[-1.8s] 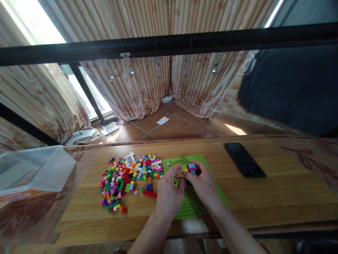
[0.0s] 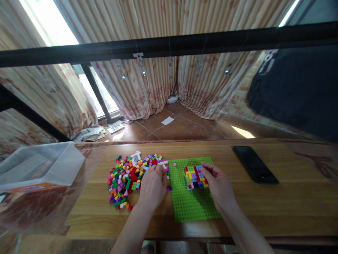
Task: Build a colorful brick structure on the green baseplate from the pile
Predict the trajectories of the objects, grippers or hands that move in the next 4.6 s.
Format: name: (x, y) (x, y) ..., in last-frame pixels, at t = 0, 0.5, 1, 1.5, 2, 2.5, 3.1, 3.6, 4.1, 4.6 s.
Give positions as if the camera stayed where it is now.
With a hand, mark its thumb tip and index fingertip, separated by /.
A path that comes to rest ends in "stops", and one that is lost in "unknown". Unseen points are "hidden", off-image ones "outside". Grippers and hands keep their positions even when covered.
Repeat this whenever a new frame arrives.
small orange brick: hidden (181, 177) (187, 176) (187, 178) (201, 173) (187, 176) (194, 176) hidden hidden hidden
left hand: (162, 175)/(164, 176) (181, 179)/(184, 180) (186, 180)/(188, 171) (184, 180)/(189, 176) (153, 179)/(160, 178) (179, 176)/(184, 176) (186, 176)/(189, 181) (187, 173)/(187, 183) stops
right hand: (201, 167)/(200, 165) (203, 167)/(202, 164) (190, 181)/(185, 175) (191, 182)/(186, 177) (202, 177)/(198, 171) (189, 179)/(186, 174) (192, 178)/(189, 169) (204, 172)/(201, 166) stops

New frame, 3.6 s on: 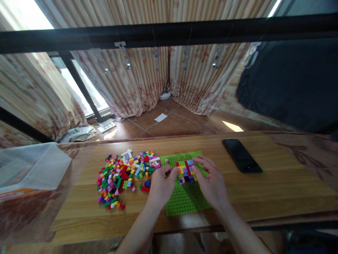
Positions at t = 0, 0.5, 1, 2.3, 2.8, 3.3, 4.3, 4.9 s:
dark green brick: hidden hidden (118, 186) (118, 186) (118, 186) (118, 186) (123, 181) (141, 172)
left hand: (178, 169)/(178, 179) (180, 169)/(179, 177) (178, 169)/(178, 177) (79, 162)/(80, 167) (74, 166)/(73, 168) (72, 166)/(73, 168) (81, 162)/(83, 165) (142, 171)/(141, 170)
right hand: (194, 166)/(192, 161) (194, 166)/(191, 160) (195, 165)/(193, 161) (137, 196)/(132, 193) (131, 189)/(128, 183) (129, 192)/(124, 182) (125, 187)/(122, 175) (143, 180)/(144, 163)

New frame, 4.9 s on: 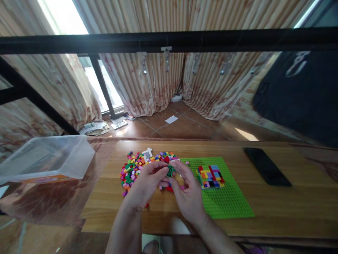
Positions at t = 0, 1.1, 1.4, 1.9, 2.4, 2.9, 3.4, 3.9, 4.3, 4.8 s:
dark green brick: (171, 171) (202, 178) (209, 180) stops
left hand: (174, 169)/(171, 168) (211, 183)/(215, 184) (208, 183)/(212, 180) (204, 176)/(204, 176) (211, 177)/(204, 177) (211, 176)/(203, 176) (205, 170)/(201, 173) (178, 157)/(175, 160) (160, 155)/(157, 156) (153, 156)/(150, 156)
right hand: (172, 178)/(173, 162) (233, 164)/(232, 160) (224, 165)/(223, 162) (220, 167)/(219, 162) (211, 175)/(212, 165) (210, 176)/(212, 164) (226, 164)/(220, 164) (239, 165)/(231, 166) (185, 201)/(181, 203) (176, 193)/(173, 192)

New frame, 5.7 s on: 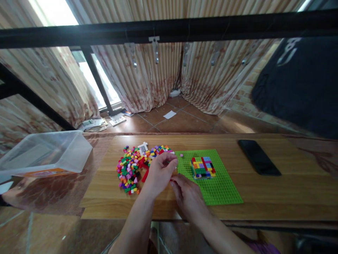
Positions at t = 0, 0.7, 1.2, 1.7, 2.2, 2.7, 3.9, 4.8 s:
long red brick: (176, 180) (198, 183) hidden hidden hidden hidden (205, 172) (156, 184)
dark green brick: (200, 171) (200, 171) (199, 170) (201, 171) (201, 171) (200, 171) (162, 171) (162, 171)
left hand: (178, 160)/(179, 161) (199, 169)/(193, 163) (207, 171)/(193, 159) (205, 171)/(194, 157) (205, 171)/(195, 160) (203, 171)/(196, 161) (201, 175)/(203, 176) (145, 179)/(147, 181)
right hand: (172, 182)/(166, 181) (198, 186)/(191, 183) (192, 195)/(180, 186) (191, 193)/(179, 187) (189, 194)/(178, 187) (191, 192)/(180, 183) (213, 176)/(210, 173) (176, 179)/(171, 179)

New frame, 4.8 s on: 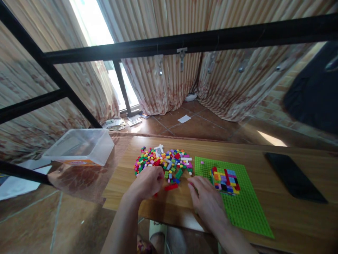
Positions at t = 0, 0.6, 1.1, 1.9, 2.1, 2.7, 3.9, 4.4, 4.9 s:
short red brick: hidden hidden hidden hidden hidden hidden (177, 168) (188, 169) (187, 172)
left hand: (160, 180)/(162, 183) (170, 166)/(169, 166) (166, 167)/(168, 169) (169, 169)/(171, 170) (159, 163)/(162, 164) (150, 166)/(154, 162) (177, 169)/(177, 171) (192, 170)/(188, 174) (193, 173)/(189, 173)
right hand: (191, 185)/(187, 185) (182, 181)/(176, 179) (193, 178)/(187, 176) (187, 181)/(181, 178) (189, 181)/(182, 179) (187, 182)/(182, 182) (187, 176)/(184, 169) (192, 174)/(187, 171) (192, 175)/(185, 171)

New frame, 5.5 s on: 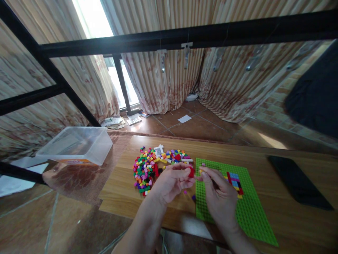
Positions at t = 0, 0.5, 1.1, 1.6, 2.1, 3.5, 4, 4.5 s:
short red brick: (191, 172) (182, 165) (196, 170) (203, 174) (177, 167) hidden hidden hidden
small yellow brick: (201, 171) (190, 176) hidden hidden hidden hidden hidden hidden
small purple brick: hidden hidden hidden hidden (195, 197) (233, 184) (226, 184) (225, 184)
left hand: (194, 172)/(192, 169) (185, 164)/(185, 161) (198, 170)/(196, 167) (205, 173)/(201, 170) (180, 167)/(182, 165) (207, 179)/(212, 178) (213, 183)/(215, 177) (216, 185)/(218, 179)
right hand: (203, 176)/(198, 170) (193, 178)/(188, 171) (192, 181)/(186, 181) (206, 185)/(198, 184) (198, 189)/(192, 187) (236, 185)/(232, 185) (229, 185)/(225, 184) (227, 184)/(225, 185)

